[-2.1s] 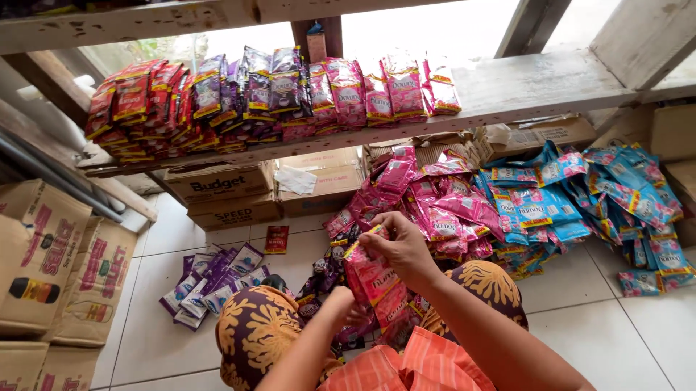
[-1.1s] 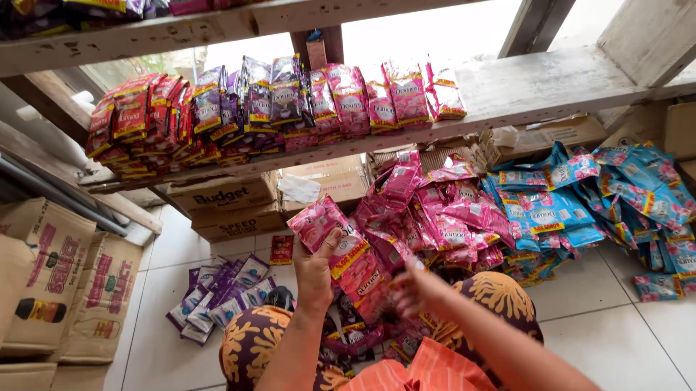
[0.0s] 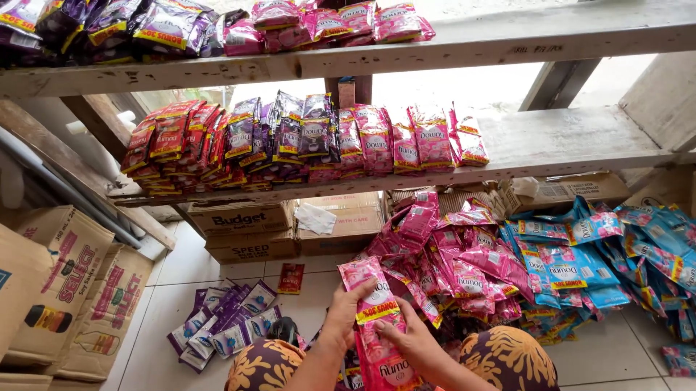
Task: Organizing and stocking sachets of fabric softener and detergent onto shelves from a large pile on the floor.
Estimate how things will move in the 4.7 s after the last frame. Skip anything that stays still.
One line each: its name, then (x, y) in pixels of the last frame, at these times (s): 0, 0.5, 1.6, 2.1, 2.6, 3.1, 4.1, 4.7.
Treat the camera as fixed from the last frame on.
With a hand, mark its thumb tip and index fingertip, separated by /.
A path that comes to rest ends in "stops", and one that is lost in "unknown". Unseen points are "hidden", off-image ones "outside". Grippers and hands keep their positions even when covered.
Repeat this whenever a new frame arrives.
pink Downy sachet strip: (376, 320) (403, 196) hidden (327, 49) stops
pink Downy sachet strip: (492, 264) (492, 264) (492, 264) (492, 264) (492, 264) (491, 249) (521, 273) (476, 281)
left hand: (371, 278)/(369, 275) (335, 230)/(348, 231) (322, 243)/(331, 245) (359, 276)/(358, 275) (384, 302)/(380, 298) (419, 346)/(418, 329) (496, 306)/(500, 300) (433, 232)/(465, 247)
right hand: (379, 322)/(384, 302) (410, 180)/(407, 166) unknown

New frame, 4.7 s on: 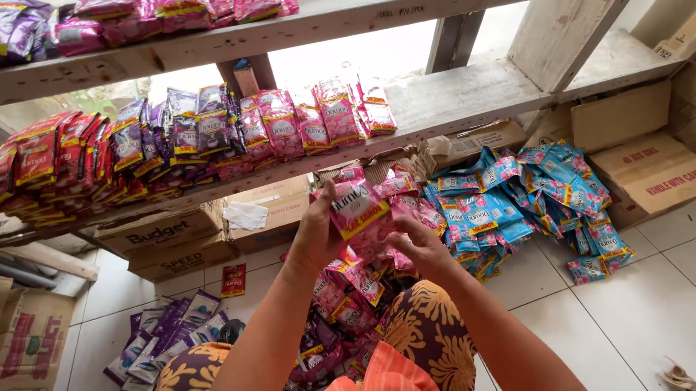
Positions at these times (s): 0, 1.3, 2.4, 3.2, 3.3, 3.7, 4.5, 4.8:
pink Downy sachet strip: (361, 217) (147, 251) (181, 330) (147, 301) (168, 293) (197, 296) (229, 292) (241, 300)
left hand: (325, 180)/(359, 189) (35, 95)/(79, 113) (153, 245)/(155, 241) (166, 239)/(146, 221) (166, 230)/(162, 223) (199, 238)/(184, 236) (294, 308)/(294, 293) (296, 301)/(294, 286)
right hand: (394, 232)/(383, 224) (175, 159)/(154, 107) (210, 222)/(200, 215) (148, 173)/(131, 143) (164, 203)/(154, 160) (198, 234)/(193, 180) (199, 210)/(183, 188) (215, 239)/(202, 218)

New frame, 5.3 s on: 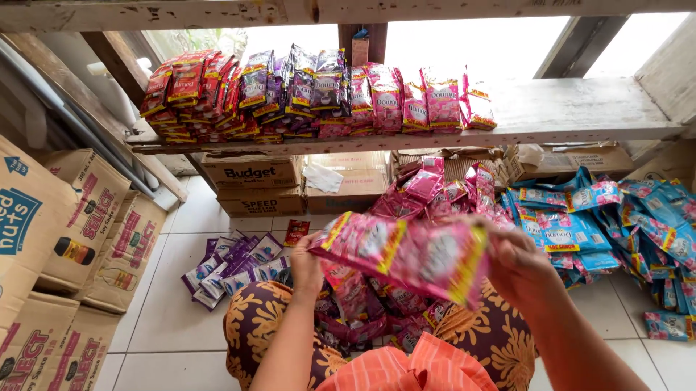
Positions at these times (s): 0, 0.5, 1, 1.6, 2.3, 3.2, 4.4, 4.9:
pink Downy sachet strip: (391, 255) (383, 258) (389, 293) (385, 253) (373, 218) (376, 271) (376, 217) (339, 140)
left hand: (319, 238)/(323, 234) (311, 208)/(306, 210) (363, 241)/(369, 241) (370, 232)/(366, 222) (413, 287)/(416, 270) (342, 244)/(377, 248) (354, 201)/(374, 197) (287, 133)/(292, 119)
right hand: (502, 251)/(467, 237) (465, 302)/(466, 297) (420, 337)/(402, 293) (419, 266)/(405, 252) (391, 157)/(387, 154) (402, 294)/(398, 289) (379, 228)/(385, 181) (351, 135)/(351, 86)

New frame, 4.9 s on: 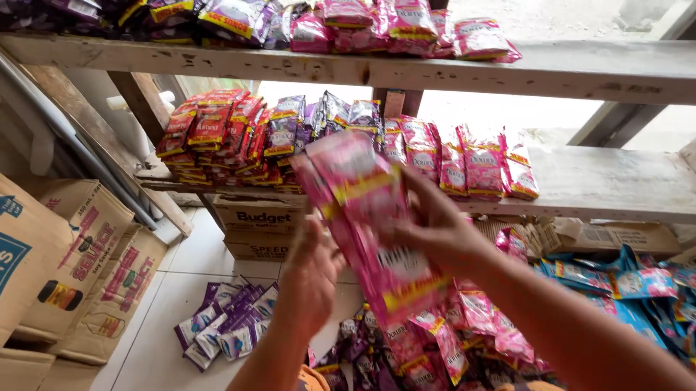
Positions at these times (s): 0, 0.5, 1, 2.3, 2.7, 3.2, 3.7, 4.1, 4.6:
pink Downy sachet strip: (372, 226) (298, 13) (303, 22) hidden hidden hidden hidden hidden hidden
pink Downy sachet strip: (444, 258) (444, 258) (444, 258) (444, 258) (451, 256) (442, 274) (446, 329) (446, 328) (443, 371)
left hand: (312, 221)/(317, 191) (307, 14)/(295, 2) (291, 38)/(277, 14) (439, 341)/(431, 324) (432, 314)/(427, 304) (412, 272)/(411, 275) (417, 362)/(415, 325) (427, 330)/(411, 319) (437, 373)/(439, 341)

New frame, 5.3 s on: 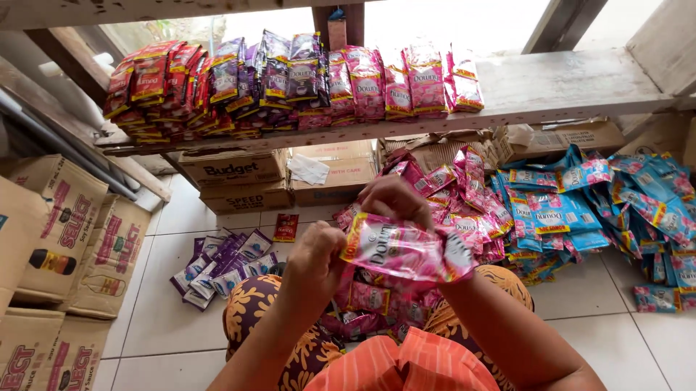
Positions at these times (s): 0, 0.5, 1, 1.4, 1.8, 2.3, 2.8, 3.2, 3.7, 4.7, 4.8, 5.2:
pink Downy sachet strip: (397, 252) (333, 240) (374, 286) (370, 286) (364, 268) (363, 218) (371, 150) (358, 171) (352, 147) (351, 153) (361, 151) (365, 185)
left hand: (353, 249)/(345, 236) (328, 220)/(326, 215) (348, 280)/(345, 280) (355, 284)/(355, 276) (352, 238)/(352, 227) (329, 177)/(339, 152) (358, 47)/(357, 53) (333, 13)/(333, 29) (268, 134)/(279, 123) (324, 17)/(320, 4) (338, 3)/(337, 22) (357, 100)/(336, 117)
right hand: (366, 223)/(366, 205) (373, 230)/(378, 201) (378, 270)/(388, 263) (382, 272)/(373, 270) (393, 275)/(376, 259) (395, 146)/(392, 138) (371, 162)/(389, 119) (390, 215)/(377, 220) (409, 150)/(395, 111) (396, 200)/(402, 167) (376, 216)/(379, 176) (361, 208)/(380, 160)

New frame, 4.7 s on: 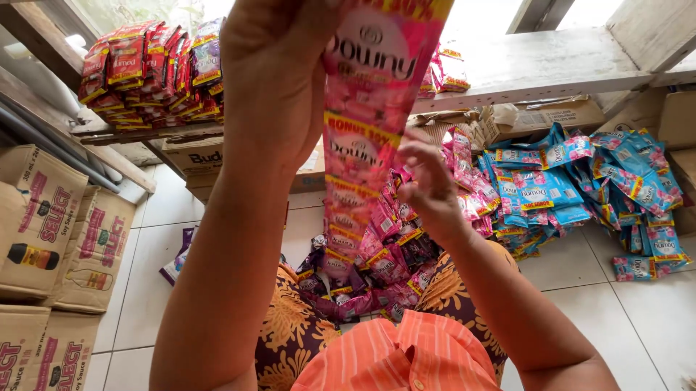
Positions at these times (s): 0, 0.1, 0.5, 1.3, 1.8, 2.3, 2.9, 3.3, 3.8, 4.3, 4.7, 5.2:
pink Downy sachet strip: (364, 141) (368, 140) (368, 175) (340, 195) (311, 192) (372, 254) (341, 228) (355, 220) (343, 215) (362, 253) (387, 244) (370, 238)
left hand: (337, 4)/outside outside/(350, 9) (362, 89)/(341, 106) (324, 105)/(317, 109) (238, 113)/(234, 124) (339, 231)/(372, 218) (334, 221)/(348, 205) (353, 227)/(354, 214) (339, 218)/(335, 205) (348, 247)/(354, 236) (386, 252)/(372, 223) (358, 232)/(363, 216)
right hand: (397, 189)/(402, 156) (377, 206)/(379, 166) (361, 199)/(378, 151) (366, 241)/(362, 235) (370, 243)/(367, 236) (371, 222)/(379, 211) (408, 208)/(413, 216) (397, 265)/(382, 295) (401, 267)/(379, 298) (405, 223)/(370, 225) (425, 211)/(381, 209) (357, 211)/(366, 177)

